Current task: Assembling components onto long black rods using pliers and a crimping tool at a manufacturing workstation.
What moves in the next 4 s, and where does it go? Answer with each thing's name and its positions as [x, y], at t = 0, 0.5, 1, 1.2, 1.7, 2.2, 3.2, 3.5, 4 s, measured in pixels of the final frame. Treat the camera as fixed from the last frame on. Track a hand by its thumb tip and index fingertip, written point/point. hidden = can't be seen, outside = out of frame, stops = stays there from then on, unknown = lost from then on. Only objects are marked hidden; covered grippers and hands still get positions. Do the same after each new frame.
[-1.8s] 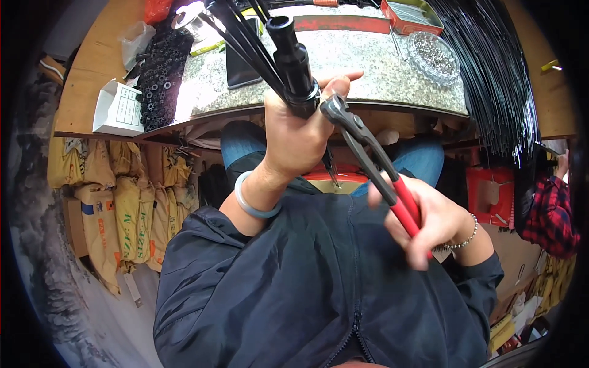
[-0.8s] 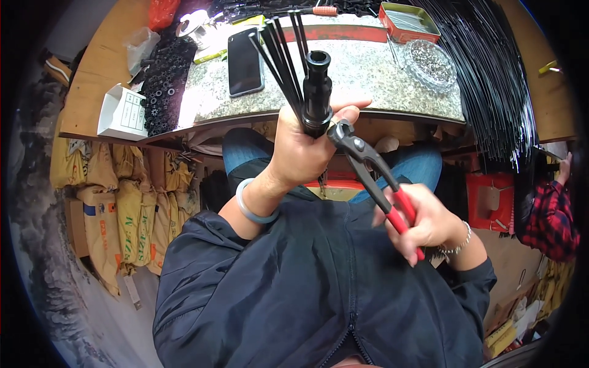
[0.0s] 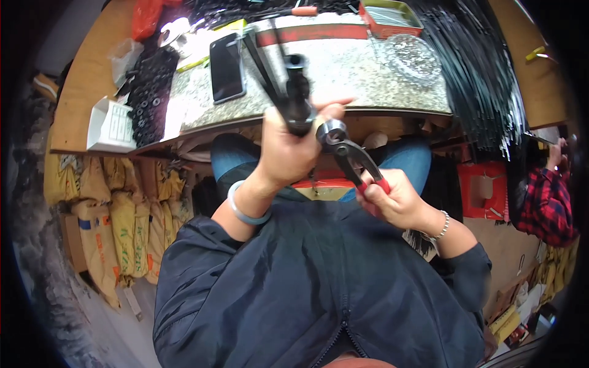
red-handled pliers: [354, 162] [396, 48] [383, 118] [323, 176] [340, 195] [341, 199] [359, 139] [362, 140] [358, 134]
black rod assembly with tube hub: [296, 118] [285, 107] [299, 112] [309, 115] [302, 124] [302, 124] [284, 115] [290, 114] [281, 113]
left hand: [337, 109]/[347, 98] [323, 97]/[334, 87] [337, 98]/[342, 86] [342, 111]/[348, 92] [340, 122]/[343, 98] [341, 123]/[345, 98] [324, 102]/[332, 89] [323, 104]/[330, 91] [318, 99]/[330, 90]
right hand: [362, 186]/[365, 198] [408, 60]/[421, 62] [371, 93]/[379, 90] [334, 125]/[341, 109] [321, 129]/[328, 116] [314, 128]/[325, 115] [380, 175]/[365, 154] [382, 173]/[376, 173] [377, 167]/[392, 172]

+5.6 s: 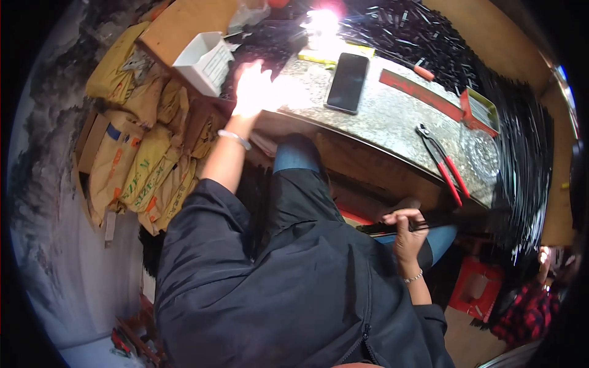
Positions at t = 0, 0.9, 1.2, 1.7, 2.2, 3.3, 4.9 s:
black rod assembly with tube hub: [414, 224] [403, 195] [410, 191] [408, 188] [433, 191] [440, 195] [412, 159]
black notched cap: hidden [453, 92] [468, 110] [467, 129] [464, 138] [464, 140] [424, 143]
left hand: [271, 76]/[264, 62] [449, 91]/[459, 74] [459, 90]/[474, 93] [460, 133]/[470, 111] [459, 150]/[471, 132] [451, 157]/[473, 128] [457, 155]/[455, 161]
right hand: [399, 214]/[400, 218] [407, 194]/[395, 194] [409, 193]/[394, 187] [405, 186]/[392, 185] [444, 182]/[428, 166] [435, 176]/[439, 178] [405, 191]/[416, 162]

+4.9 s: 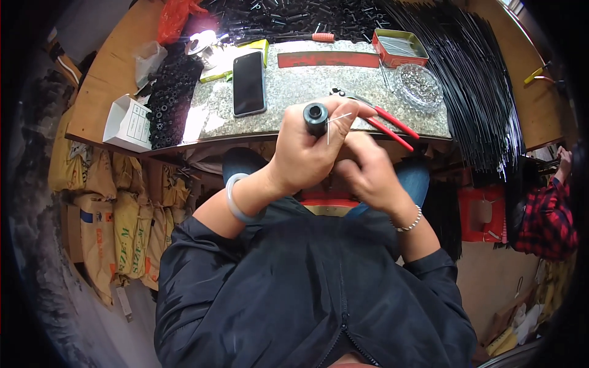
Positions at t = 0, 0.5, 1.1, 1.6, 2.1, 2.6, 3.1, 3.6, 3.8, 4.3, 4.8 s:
red-handled pliers: [375, 115] [365, 111] [387, 127] [373, 133] [368, 181] [365, 170] [371, 165] [412, 76] [408, 77] [434, 59] [448, 80]
black rod assembly with tube hub: [318, 133] [285, 142] [290, 116] [299, 117] [308, 132] [312, 134] [316, 132] [301, 126] [307, 126] [320, 130] [325, 135]
black notched cap: [316, 113] [270, 114] [290, 96] [299, 96] [310, 115] [314, 118] [319, 117] [297, 108] [305, 109] [319, 112] [325, 119]
left hand: [355, 108]/[367, 113] [305, 100]/[319, 93] [315, 87]/[327, 81] [322, 89]/[334, 84] [335, 104]/[345, 95] [341, 108]/[350, 99] [341, 106]/[349, 96] [329, 101]/[339, 91] [332, 100]/[342, 91] [347, 106]/[356, 104] [358, 112]/[365, 109]
right hand: [331, 167]/[332, 132] [370, 128]/[380, 123] [397, 158]/[400, 137] [400, 169]/[413, 158] [393, 227]/[373, 195] [373, 225]/[370, 182] [386, 185]/[377, 192] [424, 93]/[430, 92] [425, 94]/[432, 94] [420, 75]/[424, 80] [423, 80]/[419, 96]

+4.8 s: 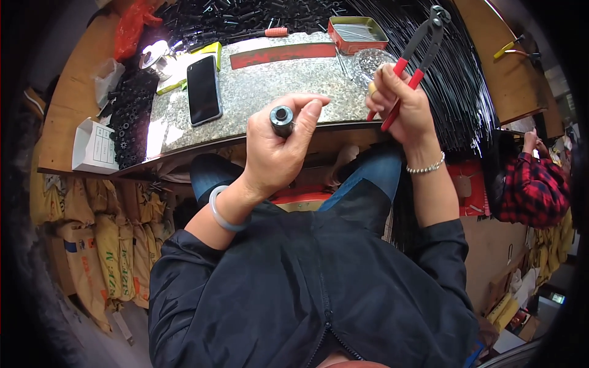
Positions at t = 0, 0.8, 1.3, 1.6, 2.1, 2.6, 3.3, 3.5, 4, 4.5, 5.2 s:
red-handled pliers: [414, 63] [351, 226] [332, 222] [352, 61] [342, 140] [333, 139] [344, 101] [337, 95] [347, 99] stops
black rod assembly with tube hub: [283, 133] [295, 139] [292, 138] [277, 125] [273, 116] [265, 115] [271, 146] [300, 154] [179, 147] [228, 252] hidden
black notched cap: [282, 116] [291, 123] [288, 121] [263, 107] [262, 96] [250, 95] [242, 90] [310, 95] hidden hidden hidden
left hand: [315, 105]/[324, 101] [322, 115]/[334, 101] [320, 120]/[330, 100] [298, 96]/[312, 87] [291, 84]/[305, 73] [285, 82]/[300, 73] [293, 101]/[297, 68] [310, 163]/[304, 133] [188, 171]/[153, 155] [243, 279]/[227, 274] [247, 259]/[250, 255]
right hand: [386, 64]/[384, 81] [297, 153]/[311, 138] [300, 138]/[308, 126] [320, 123]/[313, 78] [365, 171]/[364, 167] [355, 167]/[341, 156] [358, 124]/[361, 98] [348, 113]/[351, 92] [317, 189]/[305, 185] [296, 201]/[288, 199] [302, 194]/[295, 192]

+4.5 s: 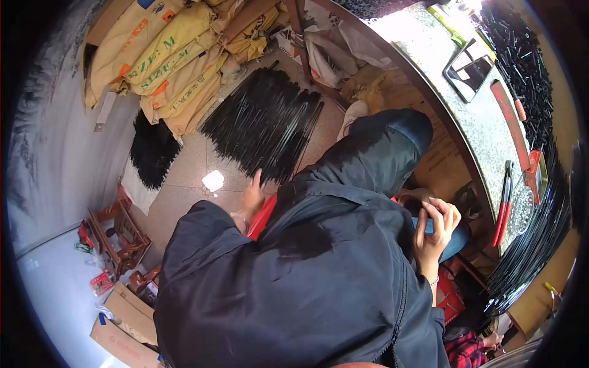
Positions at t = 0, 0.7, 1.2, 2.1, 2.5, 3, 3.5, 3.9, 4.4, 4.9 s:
bunch of long black rods: hidden hidden hidden hidden hidden hidden hidden [542, 227] [549, 248] hidden
left hand: [265, 184]/[257, 166] [290, 175]/[293, 173] [276, 177]/[276, 176] [297, 196]/[294, 196] [298, 203]/[294, 202] [288, 110]/[282, 103] [373, 122]/[376, 112] [395, 138]/[400, 129] [434, 176]/[441, 172] [482, 218]/[491, 218]
right hand: [423, 211]/[426, 206] [432, 212]/[434, 206] [445, 204]/[446, 199] [451, 206]/[454, 200] [450, 210]/[453, 204] [504, 241]/[509, 243] [529, 228]/[529, 228] [538, 234]/[536, 237] [535, 277]/[531, 283] [549, 274]/[544, 273]

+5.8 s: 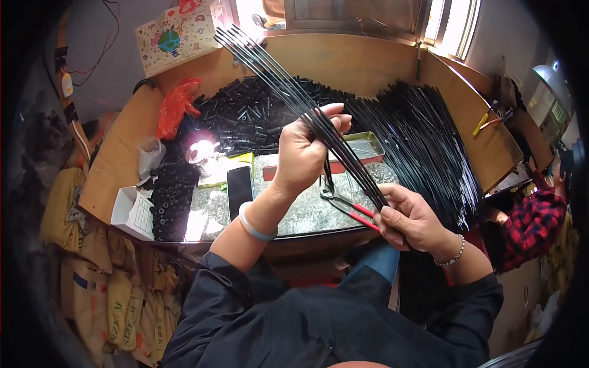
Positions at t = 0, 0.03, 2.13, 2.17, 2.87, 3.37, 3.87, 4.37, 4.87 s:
bunch of long black rods: [311, 118] [311, 119] [302, 207] [304, 205] [313, 185] [303, 162] [302, 165] [324, 155] [315, 161]
single long black rod: hidden hidden hidden hidden hidden hidden [422, 109] [324, 130] [319, 140]
left hand: [337, 125]/[330, 97] [337, 127]/[331, 99] [290, 132]/[290, 107] [298, 136]/[296, 112] [315, 161]/[324, 147] [314, 158]/[325, 148] [316, 158]/[326, 140] [339, 165]/[336, 135] [330, 164]/[336, 149]
right hand: [382, 210]/[367, 191] [383, 211]/[368, 192] outside outside [421, 201]/[423, 199] [406, 164]/[411, 165] [443, 146]/[443, 149] [379, 197]/[376, 194] [370, 227]/[353, 228]

